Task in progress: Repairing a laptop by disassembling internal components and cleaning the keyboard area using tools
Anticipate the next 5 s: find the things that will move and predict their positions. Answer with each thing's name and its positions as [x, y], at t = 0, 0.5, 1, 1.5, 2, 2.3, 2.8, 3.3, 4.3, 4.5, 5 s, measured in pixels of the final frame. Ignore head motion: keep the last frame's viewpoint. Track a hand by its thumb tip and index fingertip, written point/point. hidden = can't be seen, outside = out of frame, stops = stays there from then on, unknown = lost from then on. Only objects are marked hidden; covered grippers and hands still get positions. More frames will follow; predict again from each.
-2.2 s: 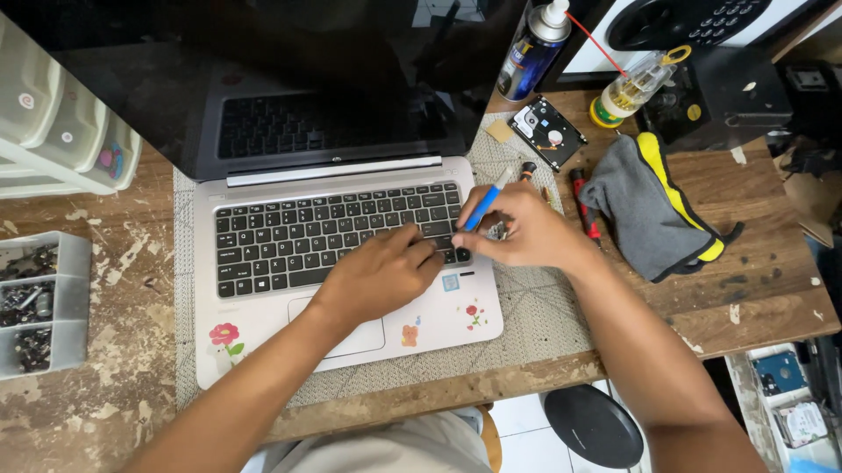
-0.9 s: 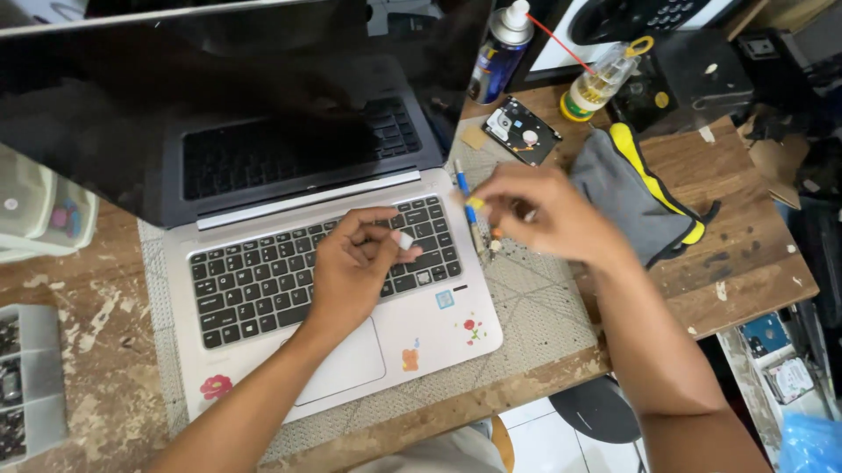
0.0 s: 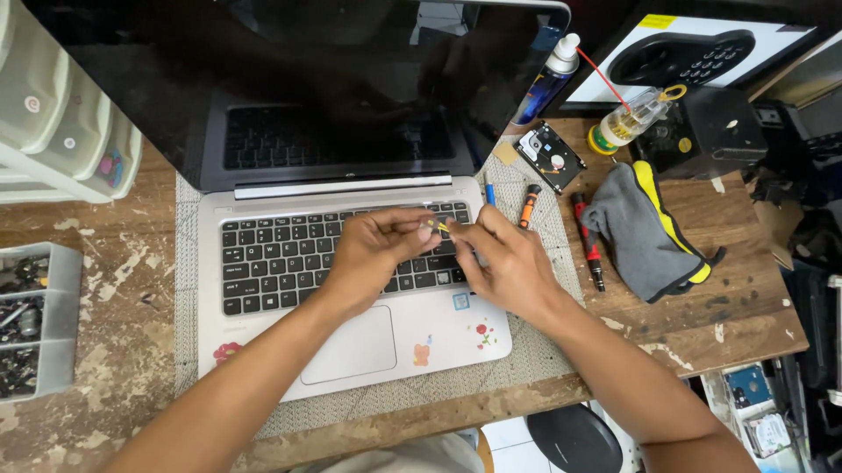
thin yellow brush: [447, 229] [521, 207] [533, 218] [491, 249] [484, 276] [485, 279] [538, 245] [528, 209] stops
small black keycap: [432, 223] [452, 234] [433, 241] [418, 228] [421, 229] [427, 232] [442, 256] [449, 266] hidden hidden hidden
silver laptop with stickers: [346, 226] [346, 226] [346, 226] [346, 226] [346, 226] [346, 226] [346, 226] [346, 226] [346, 226] [347, 224] [333, 209]
left hand: [436, 233]/[436, 212] [436, 255]/[454, 239] [425, 250]/[444, 232] [415, 232]/[431, 214] [417, 234]/[430, 218] [424, 239]/[430, 223] [439, 261]/[448, 258] [438, 277]/[440, 275] [463, 390]/[465, 241] [452, 378]/[474, 247] [432, 358]/[461, 236]
right hand: [462, 241]/[456, 245] [507, 204]/[508, 194] [502, 222]/[504, 206] [477, 254]/[467, 243] [476, 283]/[469, 292] [479, 285]/[476, 294] [514, 208]/[525, 195] [463, 276]/[457, 259] [462, 281]/[449, 272] [470, 288]/[456, 279] [463, 272]/[453, 262]

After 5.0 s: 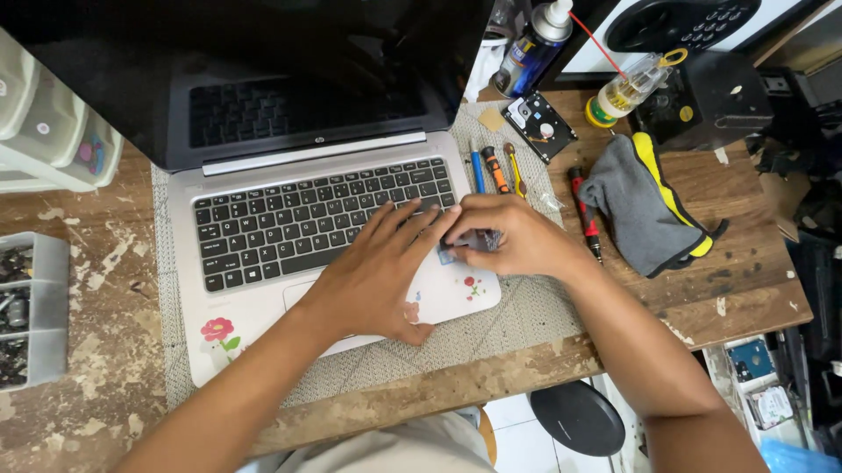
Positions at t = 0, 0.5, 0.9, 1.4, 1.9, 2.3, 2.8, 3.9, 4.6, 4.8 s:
thin yellow brush: [517, 177] [517, 177] [517, 177] [517, 177] [517, 177] [517, 177] [517, 177] [515, 211] [508, 217] [503, 212]
left hand: [426, 340]/[452, 215] [411, 272]/[415, 179] [403, 246]/[411, 219] [402, 243]/[408, 220] [403, 242]/[408, 220] [407, 243]/[412, 218] [452, 232]/[456, 212] [415, 178]/[427, 158] [406, 180]/[419, 164] [408, 181]/[421, 166]
right hand: [456, 252]/[444, 242] [432, 242]/[424, 234] [444, 249]/[432, 239] [440, 250]/[426, 244] [448, 247]/[428, 242] [459, 248]/[429, 238] [484, 207]/[477, 194] [507, 217]/[498, 217] [502, 224]/[493, 235] [500, 220]/[490, 229]

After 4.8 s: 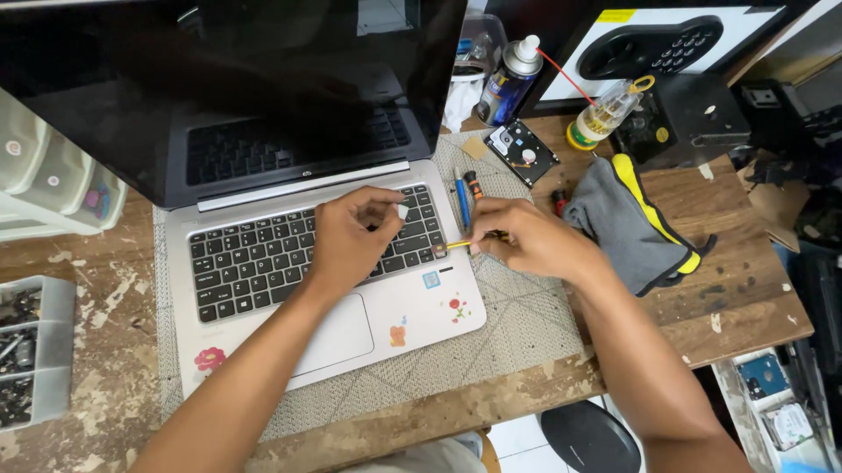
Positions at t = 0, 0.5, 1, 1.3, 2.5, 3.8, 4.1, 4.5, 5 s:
thin yellow brush: [484, 239] [468, 227] [453, 220] [458, 225] [500, 204] stops
small black keycap: [401, 210] [419, 221] [414, 212] [416, 214] [436, 249] stops
left hand: [392, 213]/[403, 199] [409, 219]/[421, 206] [423, 222]/[415, 201] [424, 220]/[415, 203] [414, 236]/[431, 220] [419, 240]/[425, 234] [419, 240]/[424, 234] [420, 243]/[424, 236] [420, 247]/[425, 241]
right hand: [482, 247]/[472, 256] [461, 233]/[455, 237] [448, 219]/[445, 225] [444, 223]/[444, 227] [444, 256]/[437, 253] [450, 272]/[444, 266] stops

